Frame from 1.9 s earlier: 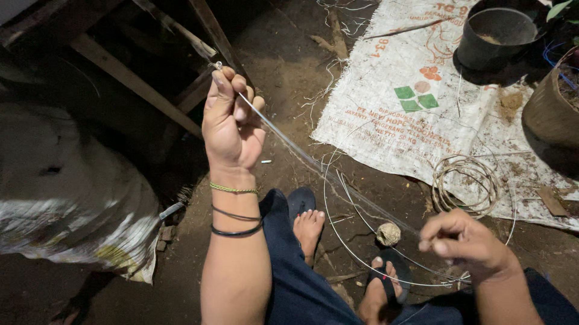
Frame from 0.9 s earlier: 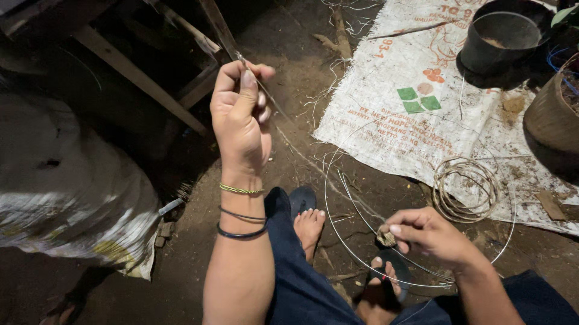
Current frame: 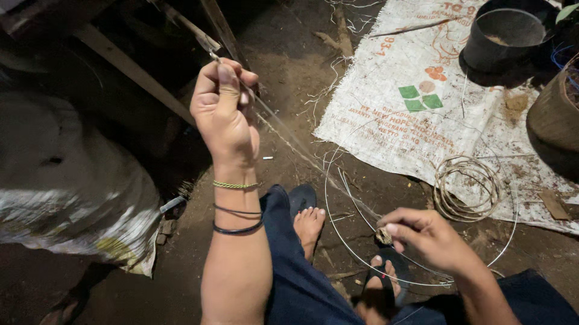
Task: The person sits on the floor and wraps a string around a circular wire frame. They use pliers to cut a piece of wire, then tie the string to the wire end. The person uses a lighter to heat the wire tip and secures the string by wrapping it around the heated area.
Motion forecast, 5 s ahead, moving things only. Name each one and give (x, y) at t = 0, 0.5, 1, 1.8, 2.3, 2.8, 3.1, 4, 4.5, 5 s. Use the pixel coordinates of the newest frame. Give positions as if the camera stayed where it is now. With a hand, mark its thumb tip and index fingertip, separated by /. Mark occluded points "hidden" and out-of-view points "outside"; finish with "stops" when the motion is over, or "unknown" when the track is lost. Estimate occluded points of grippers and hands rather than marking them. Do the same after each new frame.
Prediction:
thin metal wire with twine-wrapped tip: (306, 152) (311, 159) (318, 134) (317, 137) (336, 131) (331, 146) (312, 155) (285, 156) (319, 128) (339, 122)
strand of tan twine: (306, 159) (306, 156) (305, 163) (306, 169) (307, 169) (303, 177) (300, 161) (279, 156) (293, 160) (296, 154)
left hand: (224, 67)/(235, 69) (195, 71)/(208, 68) (209, 71)/(216, 65) (256, 67)/(254, 61) (275, 72)/(275, 75) (275, 79)/(272, 80) (246, 70)/(257, 73) (205, 69)/(208, 73) (231, 66)/(241, 66) (220, 70)/(236, 73)
right hand: (389, 230)/(380, 228) (413, 225)/(405, 232) (393, 211)/(387, 219) (385, 217)/(383, 222) (399, 203)/(385, 175) (398, 202)/(382, 182) (386, 215)/(377, 207) (360, 214)/(342, 191) (381, 201)/(374, 191) (409, 204)/(400, 196)

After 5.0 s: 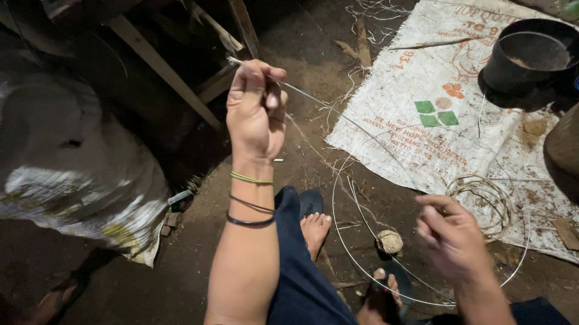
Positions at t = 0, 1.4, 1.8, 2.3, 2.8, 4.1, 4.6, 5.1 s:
thin metal wire with twine-wrapped tip: (362, 128) (320, 187) (350, 143) (342, 153) (338, 148) (362, 170) (344, 184) (347, 179)
strand of tan twine: (318, 155) (324, 169) (325, 162) (320, 156) (322, 158) (345, 178) (333, 181) (329, 181)
left hand: (253, 68)/(268, 72) (281, 78)/(294, 80) (268, 75)/(271, 76) (259, 74)/(265, 75) (265, 71)/(271, 72) (310, 99)/(317, 103) (297, 79)/(303, 77) (295, 77)/(302, 82)
right hand: (424, 216)/(415, 207) (402, 264)/(392, 264) (413, 220)/(405, 219) (403, 219)/(396, 219) (398, 217)/(392, 217) (415, 228)/(410, 220) (412, 240)/(406, 233) (414, 237)/(404, 229)

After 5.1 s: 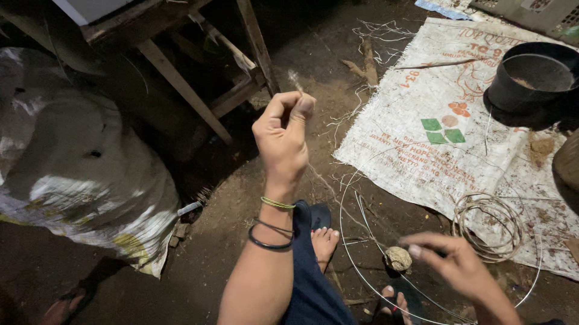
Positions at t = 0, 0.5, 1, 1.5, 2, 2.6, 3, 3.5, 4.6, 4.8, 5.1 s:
thin metal wire with twine-wrapped tip: (353, 194) (360, 190) (402, 149) (336, 213) (342, 205) (343, 202) (369, 159) (375, 156) (398, 154) (350, 180) (326, 205)
strand of tan twine: (335, 195) (336, 196) (340, 187) (338, 192) (339, 187) (338, 187) (343, 184) (341, 185) (344, 184) (334, 193) (339, 199)
left hand: (304, 100)/(310, 104) (306, 102)/(311, 107) (296, 103)/(303, 97) (315, 109)/(324, 106) (318, 110)/(327, 109) (321, 112)/(334, 118) (312, 106)/(327, 116) (304, 104)/(319, 111) (306, 105)/(321, 110) (328, 110)/(340, 114) (342, 116)/(356, 124)
right hand: (422, 253)/(412, 245) (418, 249)/(409, 241) (463, 243)/(450, 241) (424, 283)/(415, 284) (410, 268)/(402, 272) (406, 264)/(397, 267) (421, 243)/(410, 247) (425, 243)/(415, 249) (435, 251)/(425, 258) (394, 258)/(384, 264) (379, 280)/(372, 287)

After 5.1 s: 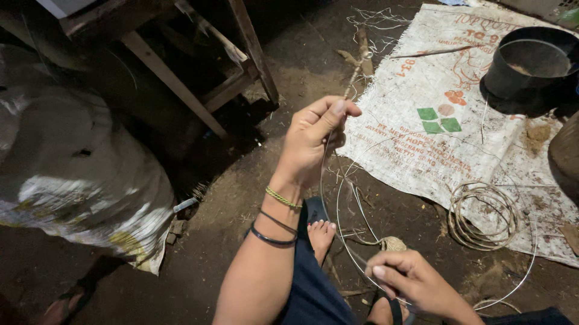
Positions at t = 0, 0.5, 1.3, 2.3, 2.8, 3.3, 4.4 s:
thin metal wire with twine-wrapped tip: (323, 197) (411, 185) (437, 188) (459, 208) (479, 202) (462, 206) (462, 169)
strand of tan twine: (336, 190) (372, 226) (382, 226) (378, 240) (380, 227) (390, 232) (368, 228)
left hand: (338, 104)/(352, 112) (414, 155)/(421, 157) (408, 170)/(421, 164) (423, 193)/(438, 188) (432, 203)/(442, 199) (423, 197)/(437, 194) (399, 158)/(411, 157)
right hand: (376, 271)/(370, 277) (410, 207)/(409, 195) (465, 221)/(458, 194) (505, 245)/(499, 218) (522, 239)/(523, 216) (501, 244)/(492, 214) (506, 188)/(503, 181)

